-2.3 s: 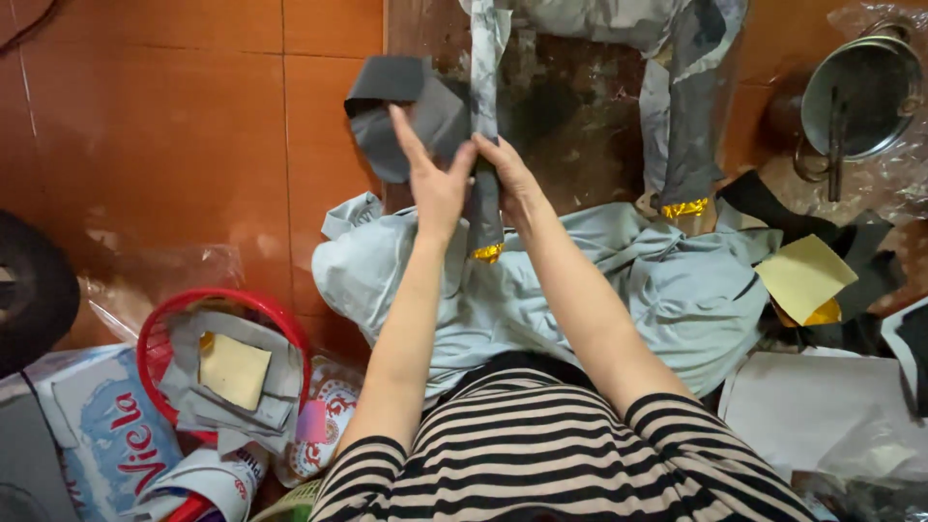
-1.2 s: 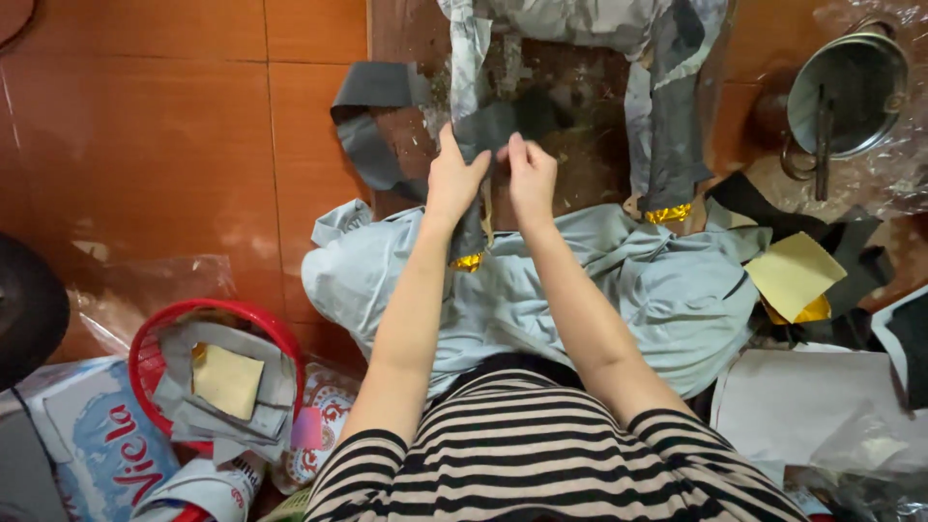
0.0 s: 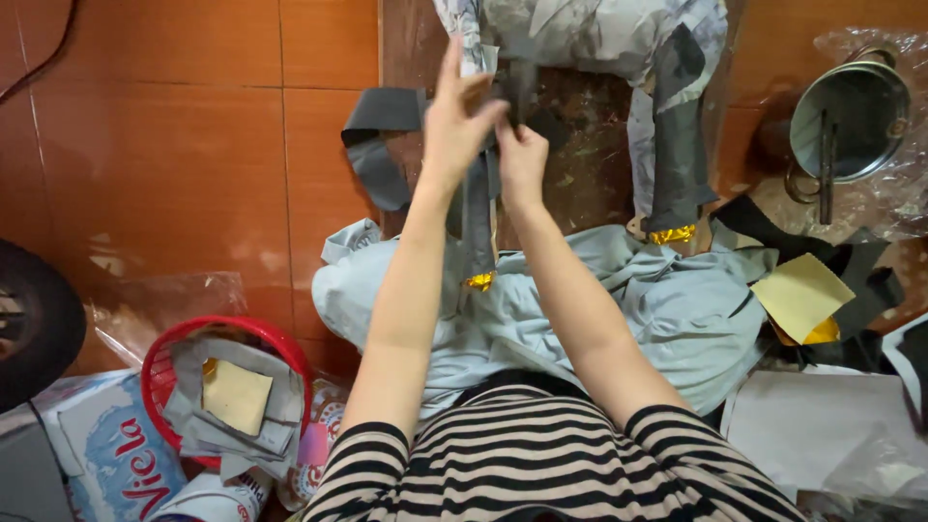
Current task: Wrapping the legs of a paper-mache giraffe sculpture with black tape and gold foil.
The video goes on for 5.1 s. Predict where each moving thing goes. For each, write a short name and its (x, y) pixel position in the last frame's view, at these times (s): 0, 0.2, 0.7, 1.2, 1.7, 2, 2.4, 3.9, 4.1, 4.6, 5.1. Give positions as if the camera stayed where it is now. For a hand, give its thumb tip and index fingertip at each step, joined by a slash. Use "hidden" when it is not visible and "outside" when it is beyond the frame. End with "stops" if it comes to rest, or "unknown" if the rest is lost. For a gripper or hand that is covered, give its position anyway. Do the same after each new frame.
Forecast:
paper-mache giraffe sculpture: (580, 32) (580, 32) (578, 18) (575, 24) (579, 14) (567, 23) (559, 29) (559, 30) (561, 38) (550, 38) (557, 24)
short black paper strip: (515, 90) (515, 98) (469, 129) (443, 93) (458, 85) (451, 90) (449, 89) (440, 95) (442, 97) (452, 110) (457, 91)
wooden glue stick: (826, 168) (826, 168) (826, 168) (826, 168) (830, 159) (831, 155) (768, 163) (470, 128) (594, 115) (699, 147) (806, 179)
left hand: (508, 116)/(465, 38) (483, 126)/(447, 90) (486, 145)/(449, 91) (441, 98)/(398, 58) (458, 93)/(452, 57) (460, 101)/(449, 71) (460, 99)/(454, 71) (444, 121)/(433, 72) (446, 120)/(437, 72) (421, 81)/(459, 75) (423, 88)/(432, 71)
right hand: (502, 115)/(491, 131) (505, 118)/(501, 136) (452, 94)/(449, 94) (450, 99)/(475, 43) (766, 128)/(773, 122) (800, 165)/(801, 166) (739, 200)/(745, 197) (534, 154)/(525, 138) (633, 138)/(624, 110) (738, 144)/(742, 130) (467, 82)/(469, 92)

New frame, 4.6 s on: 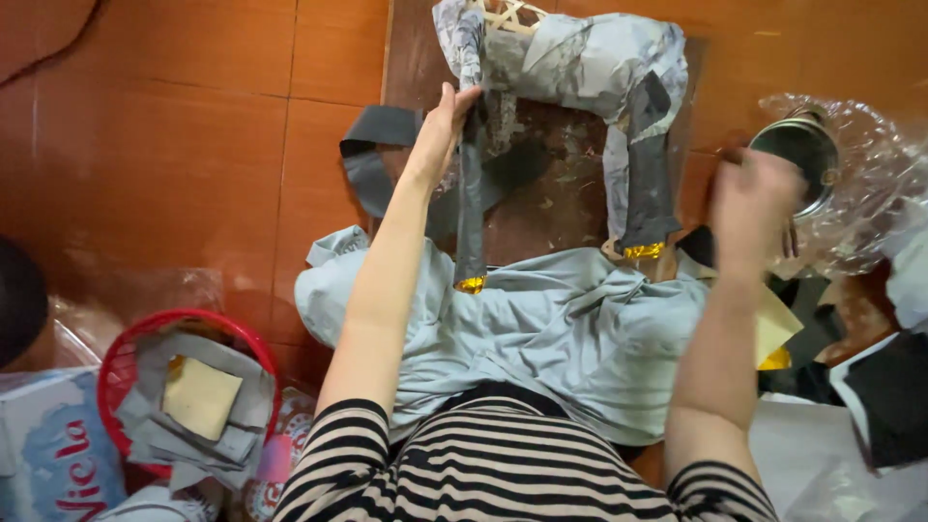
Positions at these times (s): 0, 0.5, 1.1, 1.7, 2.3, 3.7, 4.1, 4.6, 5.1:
paper-mache giraffe sculpture: (568, 64) (575, 53) (573, 42) (576, 51) (575, 60) (577, 47) (578, 60) (576, 69) (580, 58)
short black paper strip: (470, 119) (476, 103) (465, 115) (477, 92) (467, 115) (471, 108) (469, 115) (472, 136) (487, 105)
wooden glue stick: (706, 173) (784, 218) stops
left hand: (446, 87)/(480, 88) (446, 94)/(454, 82) (479, 127)/(444, 102) (473, 140)/(470, 87) (480, 163)/(451, 118) (456, 126)/(444, 114) (495, 122)/(481, 115) (483, 99)/(446, 73) (424, 148)/(404, 135)
right hand: (733, 174)/(736, 161) (487, 95)/(487, 105) (507, 86)/(497, 98) (494, 86)/(503, 48) (480, 84)/(520, 55) (500, 125)/(469, 143) (445, 224)/(456, 202) (445, 228)/(477, 205) (468, 219)/(498, 179)

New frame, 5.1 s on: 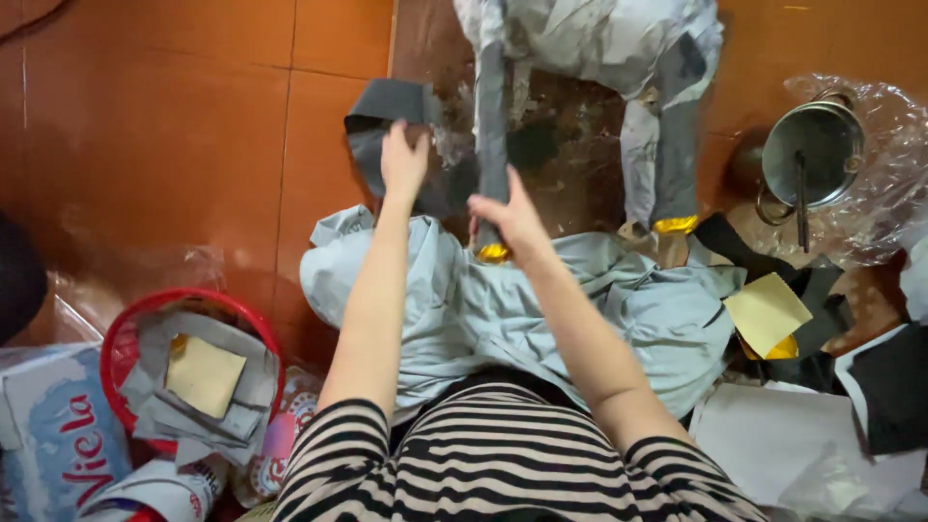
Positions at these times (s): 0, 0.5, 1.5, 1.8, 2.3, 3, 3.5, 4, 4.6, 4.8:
paper-mache giraffe sculpture: (587, 36) (573, 80) (508, 25) (530, 14) (530, 14) outside (564, 13) (511, 84) (511, 84) (584, 15)
looped black paper strip: (367, 128) (390, 166) (237, 221) (252, 252) (364, 247) stops
gold foil sheet with pale yellow backing: (767, 312) (767, 312) (767, 312) (767, 312) (738, 310) (763, 309) (842, 330) (555, 281) (538, 243) (550, 230)
shiny gold foil sheet: (782, 348) (782, 348) (782, 348) (782, 348) (782, 348) (731, 298) (761, 322) (754, 331) stops
left hand: (427, 133)/(407, 120) (456, 197)/(443, 161) (162, 223)/(148, 206) (206, 247)/(185, 239) (420, 231)/(418, 217) (560, 191)/(567, 172) (533, 209)/(537, 212) (521, 305)/(530, 325) (507, 227)/(530, 230) (513, 214)/(535, 215)
right hand: (473, 204)/(503, 164) (500, 125)/(504, 122) (568, 217)/(567, 216) (731, 295)/(722, 303) (762, 329)/(797, 336) (754, 329)/(768, 332) (824, 344)/(842, 359) (580, 297)/(577, 280) (588, 290)/(599, 254) (559, 286)/(566, 247)

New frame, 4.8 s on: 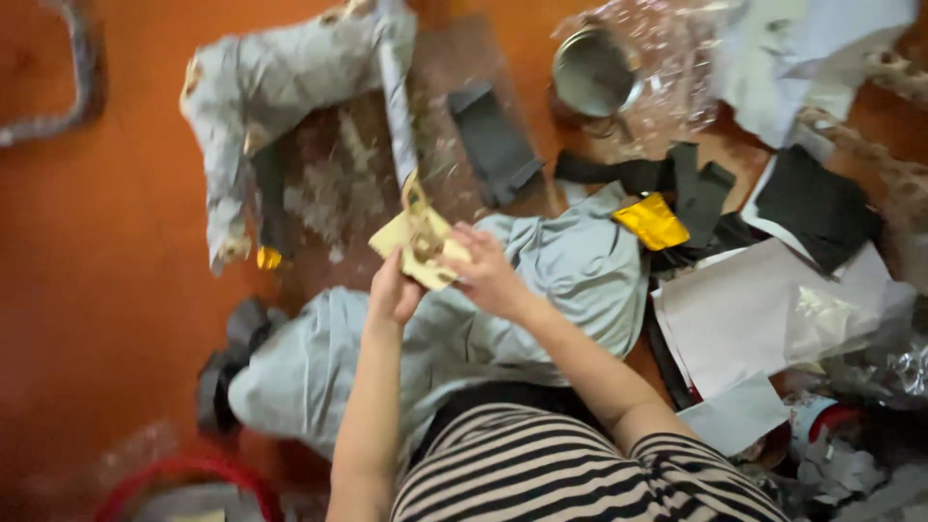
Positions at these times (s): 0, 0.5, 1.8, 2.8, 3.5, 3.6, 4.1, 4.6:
paper-mache giraffe sculpture: (297, 70) (306, 67) (304, 87) (312, 110) (404, 168) (404, 169) (284, 138) (305, 104)
gold foil sheet with pale yellow backing: (418, 244) (410, 231) (437, 256) (434, 269) (428, 259) (426, 258) (416, 259) (426, 260)
left hand: (397, 246)/(419, 235) (423, 250)/(420, 232) (433, 235)/(412, 205) (437, 241)/(429, 228) (448, 243)/(430, 225) (451, 244)/(433, 222) (434, 251)/(419, 232) (401, 235)/(345, 204)
right hand: (457, 285)/(435, 251) (435, 232)/(439, 226) (432, 228)/(427, 226) (442, 254)/(448, 253) (447, 251)/(440, 230) (450, 252)/(437, 230) (556, 170)/(563, 139) (580, 168)/(581, 169)

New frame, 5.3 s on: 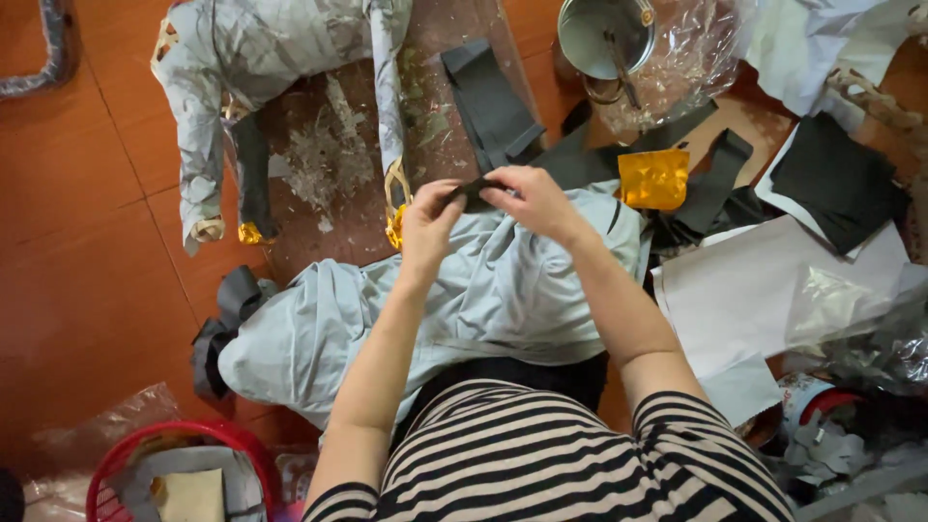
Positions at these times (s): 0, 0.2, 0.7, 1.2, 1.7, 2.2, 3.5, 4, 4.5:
paper-mache giraffe sculpture: (283, 36) (283, 36) (283, 36) (283, 36) (283, 36) (283, 36) (283, 36) (283, 36) (383, 115)
wooden glue stick: (624, 70) (618, 63) (606, 48) (575, 89) (434, 190) (428, 198) (587, 71) stops
gold foil sheet with pale yellow backing: (396, 228) (396, 228) (396, 228) (396, 228) (396, 228) (396, 228) (396, 228) (396, 228) (410, 240)
long black paper strip: (573, 160) (544, 164) (525, 149) (487, 169) (470, 172) (465, 172) (415, 203) (456, 183) (460, 182)
left hand: (463, 201)/(463, 190) (441, 220)/(447, 207) (420, 216)/(417, 205) (376, 193)/(366, 179) (374, 192)/(362, 170) (397, 215)/(374, 168) (406, 207)/(397, 203) (385, 207)/(382, 202) (397, 228)/(378, 204)
right hand: (490, 188)/(487, 179) (567, 95)/(572, 85) (603, 93)/(605, 80) (579, 122)/(566, 124) (509, 213)/(500, 200) (507, 204)/(496, 192) (422, 196)/(417, 169) (450, 202)/(452, 219) (437, 210)/(440, 213)

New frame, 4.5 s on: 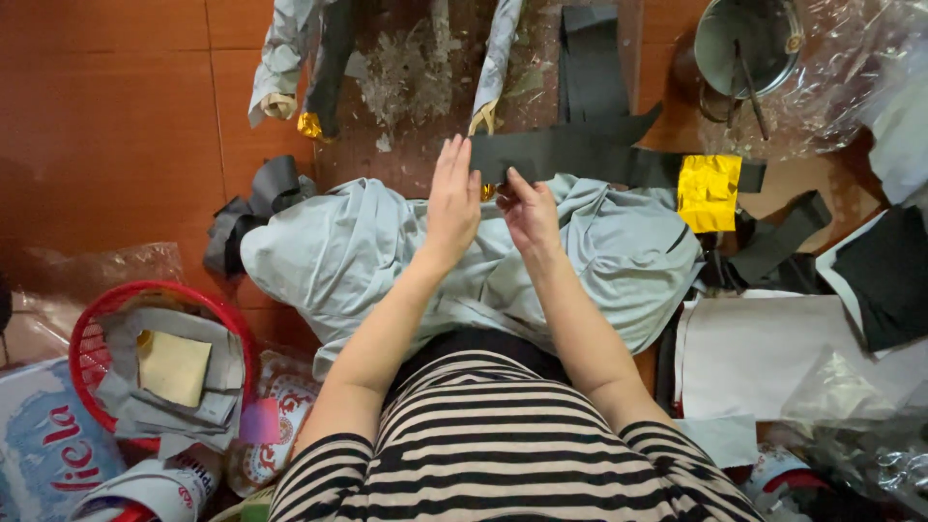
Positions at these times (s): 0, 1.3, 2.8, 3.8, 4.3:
paper-mache giraffe sculpture: (499, 51) (503, 63) (506, 68) (513, 43) (410, 10)
gold foil sheet with pale yellow backing: (486, 190) hidden (492, 215) (484, 215) (480, 215)
long black paper strip: (558, 151) (571, 150) (563, 151) (527, 108) (554, 123)
left hand: (473, 173)/(465, 140) (495, 180)/(480, 150) (455, 196)/(471, 196) (535, 152)/(528, 130) (505, 175)/(489, 144)
right hand: (513, 170)/(514, 174) (500, 155)/(493, 146) (498, 153)/(474, 135) (524, 168)/(523, 175) (633, 149)/(634, 140)

